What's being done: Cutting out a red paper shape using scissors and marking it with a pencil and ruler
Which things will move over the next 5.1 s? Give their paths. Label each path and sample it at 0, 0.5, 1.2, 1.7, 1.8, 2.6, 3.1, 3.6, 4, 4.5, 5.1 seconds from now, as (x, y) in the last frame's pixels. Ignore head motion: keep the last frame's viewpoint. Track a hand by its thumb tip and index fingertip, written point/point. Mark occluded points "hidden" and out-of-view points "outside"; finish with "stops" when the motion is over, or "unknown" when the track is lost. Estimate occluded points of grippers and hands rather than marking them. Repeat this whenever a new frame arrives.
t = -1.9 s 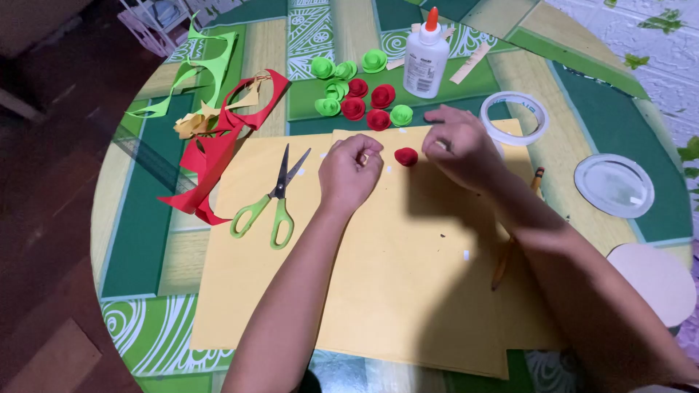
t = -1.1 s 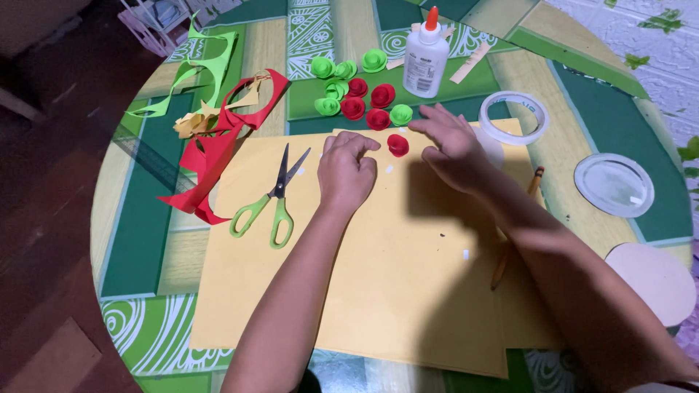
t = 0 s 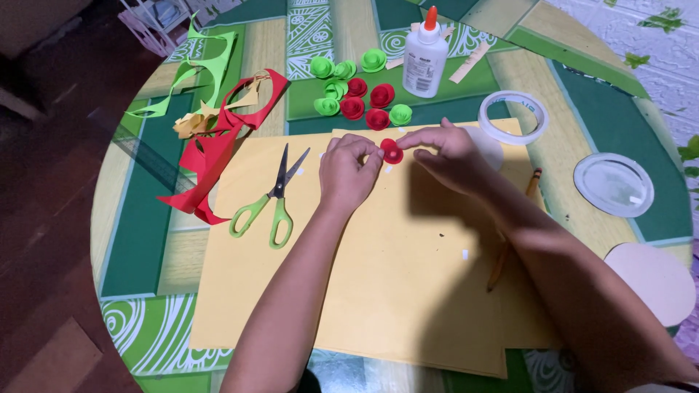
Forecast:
red rolled paper flower: (391, 152) (395, 157) (394, 132) (387, 130) (389, 127) (396, 123) (389, 117) (396, 116) (410, 143) (395, 147) (399, 152)
left hand: (380, 154)/(379, 158) (383, 158)/(382, 161) (386, 143)/(386, 123) (394, 150)/(380, 113) (392, 152)/(378, 115) (388, 140)/(384, 114) (371, 128)/(371, 123) (375, 124)/(376, 120) (393, 144)/(391, 144) (380, 155)/(380, 154) (384, 157)/(384, 154)
right hand: (418, 151)/(398, 148) (410, 156)/(401, 155) (410, 146)/(406, 129) (401, 151)/(396, 126) (401, 151)/(397, 123) (405, 149)/(395, 123) (403, 148)/(399, 121) (427, 127)/(427, 112) (424, 126)/(425, 111) (419, 130)/(410, 118) (395, 155)/(391, 133)

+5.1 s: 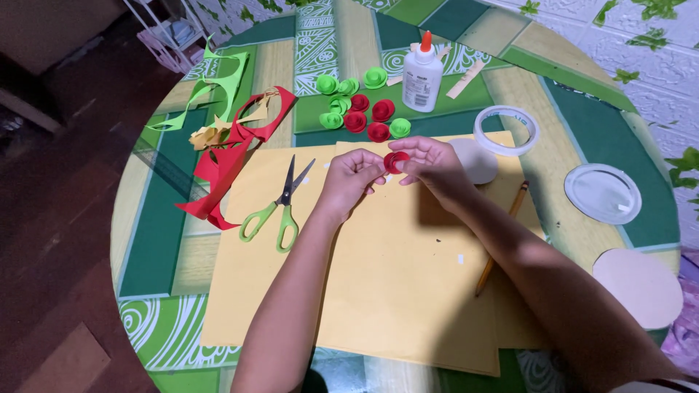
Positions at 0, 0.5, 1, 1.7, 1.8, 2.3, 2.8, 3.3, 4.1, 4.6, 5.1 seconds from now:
red rolled paper flower: (396, 163) (396, 164) (393, 162) (391, 163) (392, 163) (392, 167) (393, 167) (397, 163) (390, 176) stops
yellow pencil: (500, 241) (500, 241) (500, 241) (500, 241) (500, 241) (500, 241) (500, 241) (500, 241) (500, 241) (500, 241) (502, 224)
left hand: (384, 168)/(385, 165) (384, 170)/(386, 167) (382, 164)/(385, 165) (381, 166)/(384, 166) (381, 167)/(385, 166) (384, 170)/(387, 164) (385, 171)/(388, 165) (389, 162)/(391, 158) (370, 168)/(381, 162) (427, 194)/(428, 187) (479, 245)/(481, 236)
right hand: (395, 166)/(391, 145) (391, 166)/(391, 148) (390, 163)/(391, 152) (398, 163)/(397, 147) (399, 163)/(398, 145) (401, 166)/(401, 139) (404, 167)/(400, 143) (406, 164)/(404, 146) (413, 166)/(397, 166) (438, 136)/(419, 137) (476, 98)/(469, 89)

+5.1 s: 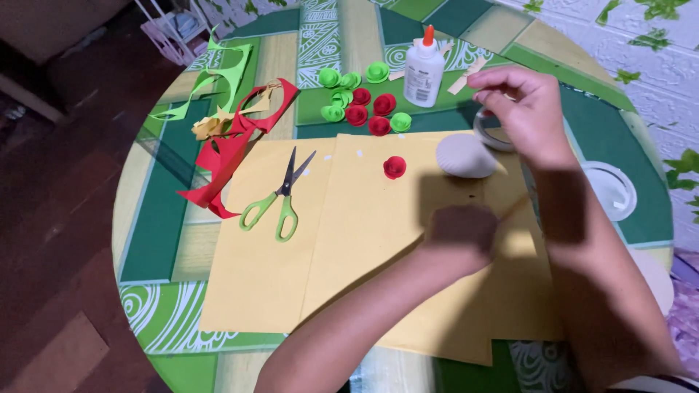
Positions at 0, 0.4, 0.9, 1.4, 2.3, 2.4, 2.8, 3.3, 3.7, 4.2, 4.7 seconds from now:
red rolled paper flower: (394, 167) (394, 167) (394, 167) (381, 178) (380, 180) (380, 180) (381, 182) (382, 183) (382, 183) (383, 182) (372, 180)
yellow pencil: (502, 218) (377, 130) (326, 143) (355, 134) (361, 138) (362, 138) (364, 138) (363, 140) stops
left hand: (479, 239)/(481, 231) (363, 150)/(369, 127) (325, 126)/(323, 127) (363, 133)/(361, 135) (371, 140)/(368, 143) (372, 142)/(369, 144) (373, 143)/(371, 144) (373, 142)/(369, 146) (375, 141)/(372, 145) (376, 144)/(374, 146) (382, 151)/(377, 155)
right hand: (479, 92)/(473, 83) (436, 147)/(414, 116) (387, 193)/(386, 162) (383, 194)/(381, 170) (377, 198)/(382, 178) (377, 200)/(382, 178) (378, 201)/(383, 181) (380, 199)/(381, 180) (380, 201)/(383, 182) (379, 202)/(387, 184) (388, 198)/(384, 176)

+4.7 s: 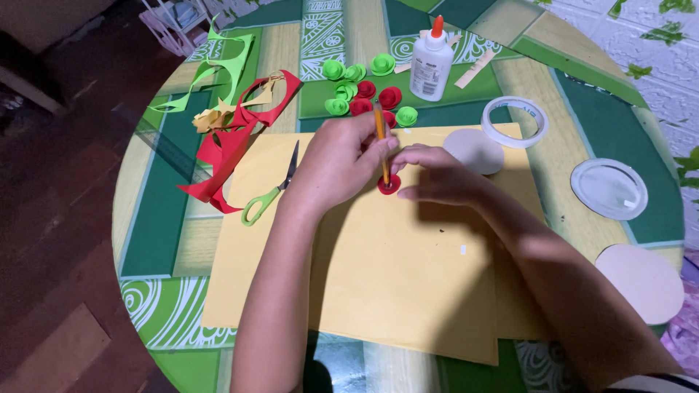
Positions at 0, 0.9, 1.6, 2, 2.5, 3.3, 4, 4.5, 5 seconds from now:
red rolled paper flower: (389, 184) (389, 184) (389, 184) (389, 184) (389, 184) (397, 164) (406, 157) (428, 112) (429, 113)
yellow pencil: (382, 143) (387, 137) (366, 134) (333, 201) (315, 181) stops
left hand: (392, 148)/(386, 152) (390, 142)/(388, 146) (376, 127)/(366, 136) (338, 144)/(323, 153) (352, 162)/(359, 161) (387, 180)/(386, 168) (405, 175)/(398, 153) (391, 162)/(387, 148) (388, 163)/(387, 150)
right hand: (395, 196)/(391, 173) (402, 177)/(392, 168) (406, 164)/(397, 157) (417, 163)/(409, 160) (419, 147)/(416, 116) (410, 162)/(403, 157) (422, 154)/(416, 149) (438, 102)/(437, 100) (448, 108)/(444, 102)

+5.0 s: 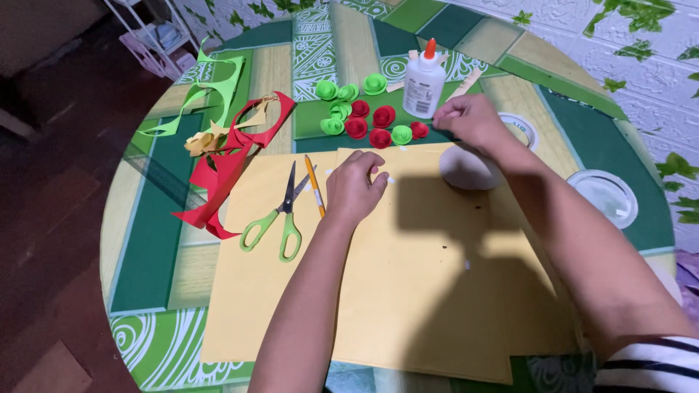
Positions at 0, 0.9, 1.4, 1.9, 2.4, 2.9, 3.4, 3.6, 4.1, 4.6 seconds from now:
green rolled paper flower: (342, 110) (338, 108) (393, 150) (386, 158) (396, 160) (397, 169) (392, 169) (392, 171) (385, 172) (391, 174)
left hand: (384, 178)/(382, 165) (386, 176)/(382, 166) (370, 168)/(376, 162) (366, 171)/(372, 162) (373, 165)/(388, 159) (380, 173)/(388, 166) (375, 167)/(377, 156) (382, 175)/(383, 164) (386, 173)/(386, 160) (390, 177)/(392, 162)
right hand: (438, 122)/(434, 116) (359, 113)/(339, 104) (416, 139)/(396, 138) (438, 157)/(423, 130) (410, 162)/(399, 146) (407, 173)/(403, 152) (416, 161)/(408, 146) (408, 171)/(400, 157) (401, 178)/(398, 157) (401, 175)/(398, 162)

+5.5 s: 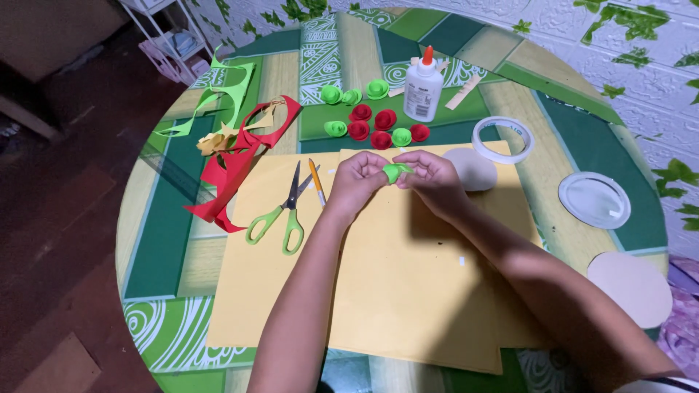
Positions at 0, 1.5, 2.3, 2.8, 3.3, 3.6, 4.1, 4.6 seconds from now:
green rolled paper flower: (394, 171) (397, 170) (399, 166) (400, 162) (396, 164) (396, 165) (411, 153) (411, 156)
left hand: (389, 177)/(391, 164) (388, 174)/(392, 156) (387, 170)/(392, 156) (390, 168)/(394, 154) (390, 171)/(393, 155) (393, 169)/(391, 155) (388, 157)/(393, 147) (403, 166)/(398, 155)
right hand: (398, 175)/(395, 159) (412, 170)/(398, 161) (409, 167)/(404, 155) (410, 166)/(405, 155) (407, 166)/(403, 156) (408, 165)/(404, 157) (431, 137)/(414, 145) (421, 152)/(414, 146)

